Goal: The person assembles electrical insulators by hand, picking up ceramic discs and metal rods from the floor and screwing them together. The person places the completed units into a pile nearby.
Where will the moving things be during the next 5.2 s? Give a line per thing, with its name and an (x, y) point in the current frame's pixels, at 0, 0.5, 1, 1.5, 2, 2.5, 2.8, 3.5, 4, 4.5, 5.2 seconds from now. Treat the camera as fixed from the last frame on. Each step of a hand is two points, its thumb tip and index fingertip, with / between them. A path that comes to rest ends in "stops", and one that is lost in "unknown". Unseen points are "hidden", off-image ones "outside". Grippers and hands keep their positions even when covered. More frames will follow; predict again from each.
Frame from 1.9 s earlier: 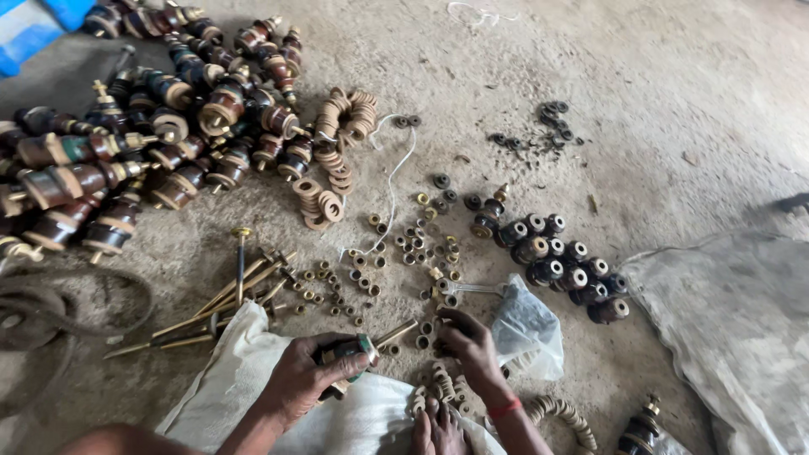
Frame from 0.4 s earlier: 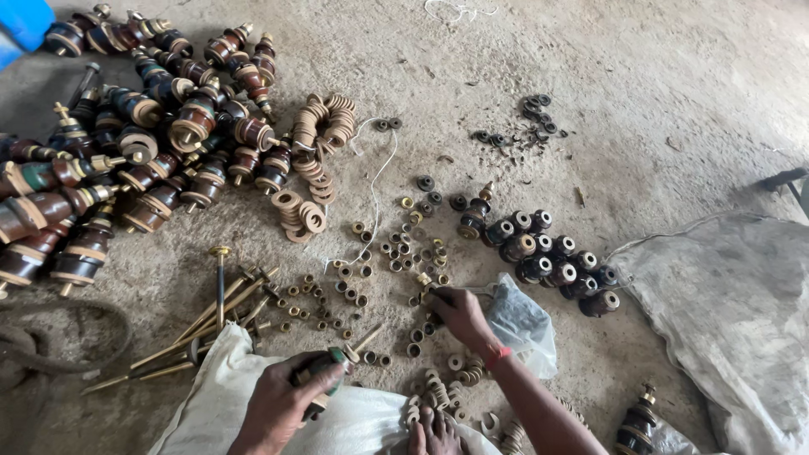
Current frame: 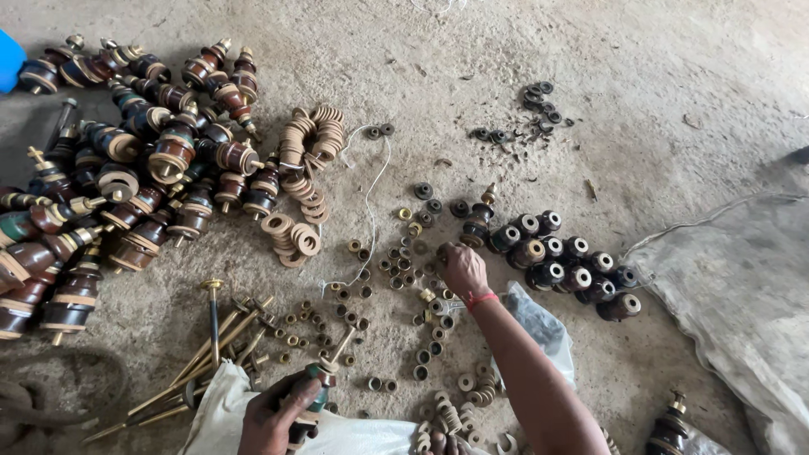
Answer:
green and brown insulator assembly: (312, 392) (334, 395) (332, 397) (347, 402) (354, 405) (369, 428) (356, 427) (347, 408) (293, 368) (288, 364) (315, 389)
brass cap washer: (444, 254) (377, 340) (350, 370) (367, 382) (375, 386) (396, 417) (387, 409) hidden hidden hidden hidden
black rubber washer: hidden hidden hidden hidden hidden (436, 387) (435, 386) (380, 393) hidden hidden hidden
brass cup fitting: hidden hidden hidden hidden hidden hidden hidden hidden (370, 301) (316, 324) (354, 366)
left hand: (312, 380)/(316, 371) (334, 386)/(339, 383) (329, 393)/(334, 381) (344, 401)/(349, 390) (353, 408)/(356, 395) (378, 432)/(384, 418) (370, 432)/(377, 416) (359, 426)/(350, 424) (305, 367)/(307, 373) (286, 362)/(297, 351) (326, 395)/(331, 376)
right hand: (439, 255)/(445, 251) (387, 341)/(382, 332) (465, 379)/(456, 368) (501, 357)/(509, 355) (501, 364)/(510, 360) (444, 397)/(435, 371) (440, 403)/(433, 375) (399, 388)/(386, 365) (370, 294)/(362, 295) (339, 326)/(332, 317) (389, 352)/(379, 328)

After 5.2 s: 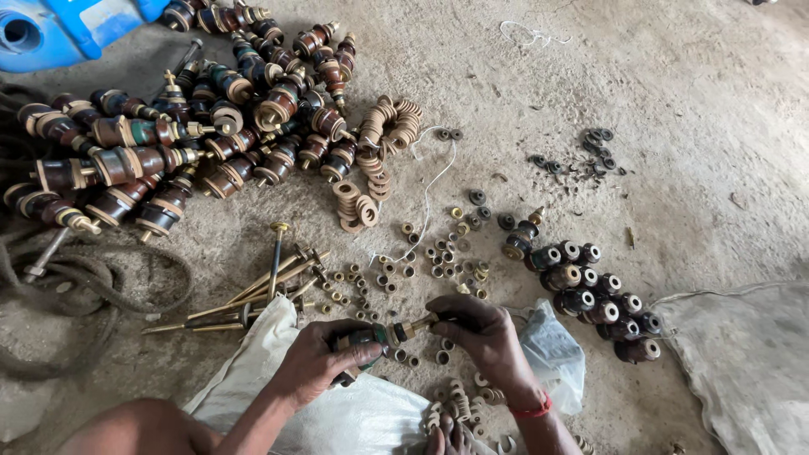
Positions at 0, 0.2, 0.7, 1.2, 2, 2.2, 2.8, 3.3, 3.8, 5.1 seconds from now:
green and brown insulator assembly: (365, 343) (368, 351) (360, 365) (374, 379) stops
brass cup fitting: (403, 332) (407, 342) (404, 354) (415, 373) hidden hidden hidden hidden hidden hidden
brass nut: (436, 317) (439, 332) (437, 345) (446, 368) (446, 353) (447, 348) (451, 350) (446, 354) (423, 364) (426, 364)
left hand: (377, 349)/(378, 337) (380, 360)/(379, 346) (373, 372)/(374, 361) (387, 393)/(384, 376) (386, 370)/(389, 372) (387, 372)/(390, 371) (390, 378)/(391, 370) (388, 387)/(387, 372) stops
right hand: (439, 328)/(434, 305) (445, 341)/(437, 321) (443, 355)/(437, 339) (453, 342)/(444, 342) (453, 346)/(450, 335) (459, 353)/(451, 339) (459, 348)/(461, 347) (455, 359)/(448, 354) (476, 338)/(464, 330) (452, 366)/(448, 345)

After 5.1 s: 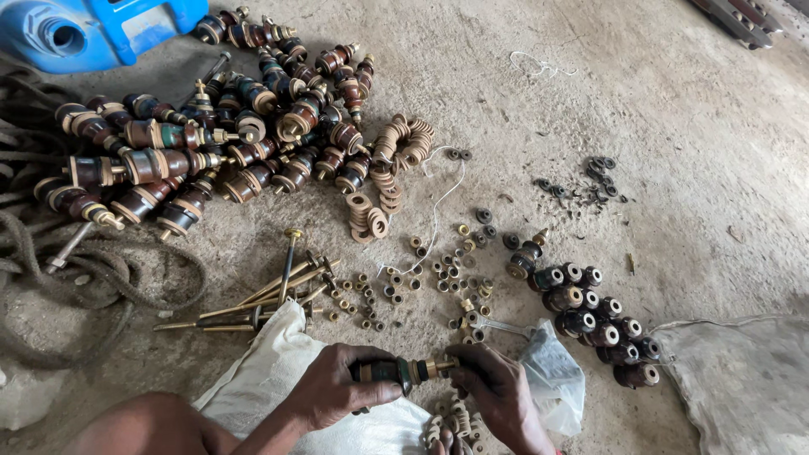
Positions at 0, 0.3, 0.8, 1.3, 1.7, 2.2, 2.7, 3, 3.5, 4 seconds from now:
green and brown insulator assembly: (386, 374) (391, 377) (385, 373) (382, 373) (382, 372) (375, 367) (175, 97) (187, 100) stops
flanged brass rod: (287, 265) (287, 265) (287, 265) (287, 265) (287, 265) (287, 265) (287, 265) (290, 251) (455, 357) (370, 292)
left hand: (393, 393)/(394, 377) (397, 402)/(389, 369) (392, 404)/(395, 373) (389, 400)/(389, 372) (389, 398)/(392, 371) (382, 372)/(376, 354) (213, 127)/(178, 96) (290, 261)/(272, 259) (412, 358)/(409, 348) (331, 291)/(321, 326)
right hand: (458, 372)/(454, 351) (463, 350)/(463, 379) (459, 351)/(456, 366) (462, 352)/(450, 341) (470, 347)/(454, 339) (477, 331)/(453, 344) (478, 378)/(471, 379) (463, 378)/(454, 379) (432, 395)/(419, 383) (411, 268)/(397, 274)

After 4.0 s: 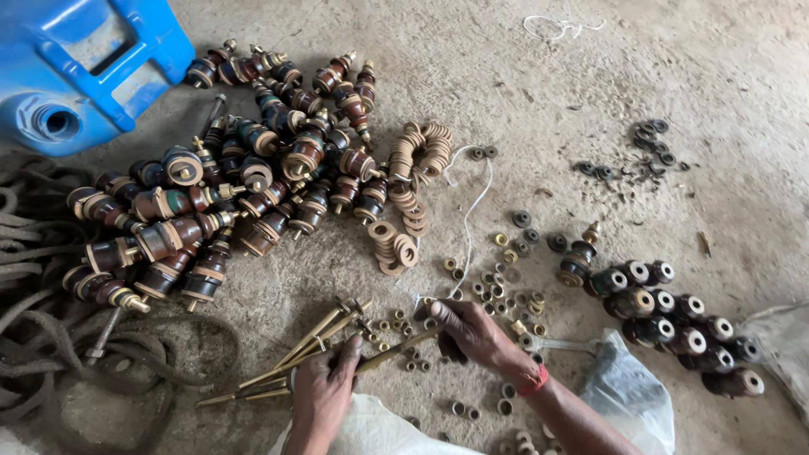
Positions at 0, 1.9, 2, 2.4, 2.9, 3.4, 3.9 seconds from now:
flanged brass rod: (392, 351) (479, 402) (475, 399) (461, 426) (314, 355) (323, 331) (314, 332)
brown ceramic insulator body: (733, 382) (729, 400) (733, 402) (548, 402) (325, 374) (338, 372) (333, 367)
large cork washer: hidden hidden hidden hidden (396, 248) (415, 228) hidden
left hand: (355, 342)/(353, 378) (412, 371)/(408, 375) (412, 371)/(408, 375) (402, 380)/(414, 381) (294, 343)/(328, 339) (307, 342)/(335, 337) (305, 333)/(333, 330)
right hand: (436, 306)/(423, 311) (742, 379)/(761, 394) (759, 384)/(767, 400) (548, 424)/(547, 364) (405, 267)/(405, 248) (392, 238)/(408, 225) (383, 244)/(397, 235)

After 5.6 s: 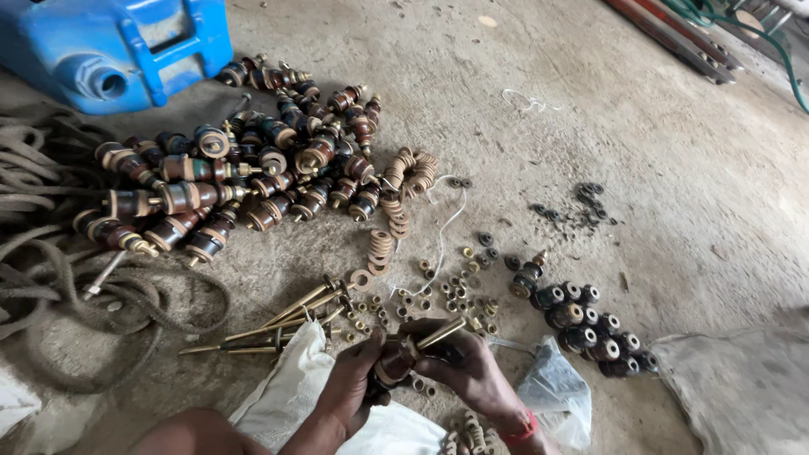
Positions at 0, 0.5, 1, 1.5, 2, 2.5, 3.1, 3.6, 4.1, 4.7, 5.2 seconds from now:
flanged brass rod: (421, 344) (390, 335) (402, 346) (425, 376) (423, 403) (420, 383) (408, 374) (416, 361) (402, 365) (424, 373) (430, 374)
brown ceramic insulator body: (394, 360) (364, 350) (374, 359) (391, 380) (390, 401) (388, 388) (379, 381) (386, 374) (372, 379) (390, 381) (396, 381)
large cork washer: (383, 373) (353, 359) (364, 367) hidden hidden hidden (368, 387) (375, 381) (359, 387) (378, 385) (381, 387)
small cork washer: hidden hidden (497, 395) (470, 369) (461, 403) (415, 384) hidden hidden hidden hidden hidden
brass cap washer: hidden hidden hidden hidden hidden hidden (502, 308) (457, 344) (396, 368) (419, 374) (426, 376)
left hand: (376, 335)/(398, 343) (353, 324)/(362, 331) (372, 331)/(372, 344) (385, 351)/(387, 360) (400, 375)/(395, 382) (381, 361)/(381, 371) (374, 352)/(375, 366) (372, 354)/(381, 364) (363, 350)/(377, 362) (383, 352)/(388, 365) (386, 356)/(390, 364)
right hand: (415, 364)/(409, 326) (501, 342)/(499, 340) (497, 397)/(499, 386) (475, 386)/(474, 360) (457, 420)/(455, 399) (494, 376)/(480, 369) (493, 310)/(495, 306) (463, 358)/(463, 345) (537, 400)/(532, 401) (528, 407)/(530, 402) (482, 383)/(477, 358)

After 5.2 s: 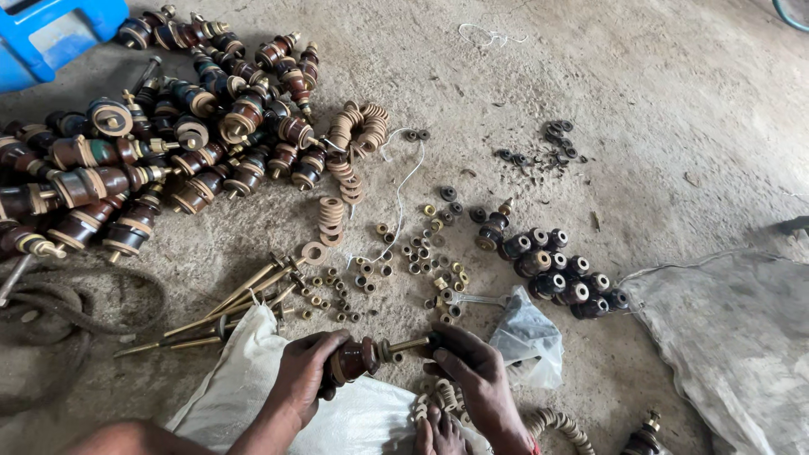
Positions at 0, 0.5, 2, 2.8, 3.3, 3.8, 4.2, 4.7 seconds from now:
flanged brass rod: (391, 348) (393, 369) (370, 312) (366, 310) (343, 298) (372, 318) (377, 334) (377, 340)
brown ceramic insulator body: (354, 359) (352, 370) (332, 336) (332, 335) (312, 323) (333, 333) (333, 343) (333, 348)
large cork washer: (338, 367) (335, 372) (318, 346) (319, 344) (301, 335) (316, 340) (315, 349) (318, 353)
brass cap washer: (386, 350) (387, 368) hidden hidden hidden hidden hidden hidden
black rubber washer: (432, 340) (436, 370) (362, 317) (360, 315) (339, 301) (365, 320) (368, 335) (372, 341)
brass cup fitting: hidden hidden (400, 289) (367, 305) (346, 294) (374, 317) (378, 334) (382, 340)
brass nut: hidden hidden hidden hidden hidden (408, 310) (410, 327) (415, 335)
left hand: (341, 335)/(348, 342) (349, 339)/(352, 349) (308, 315)/(319, 319) (308, 314)/(319, 320) (289, 309)/(301, 311) (313, 306)/(324, 313) (319, 315)/(327, 324) (323, 318)/(331, 327)
right hand: (442, 355)/(436, 328) (441, 386)/(441, 364) (416, 286)/(404, 275) (376, 309)/(379, 278) (355, 327)/(359, 324) (413, 322)/(410, 304) (416, 339)/(410, 319) (438, 312)/(420, 334)

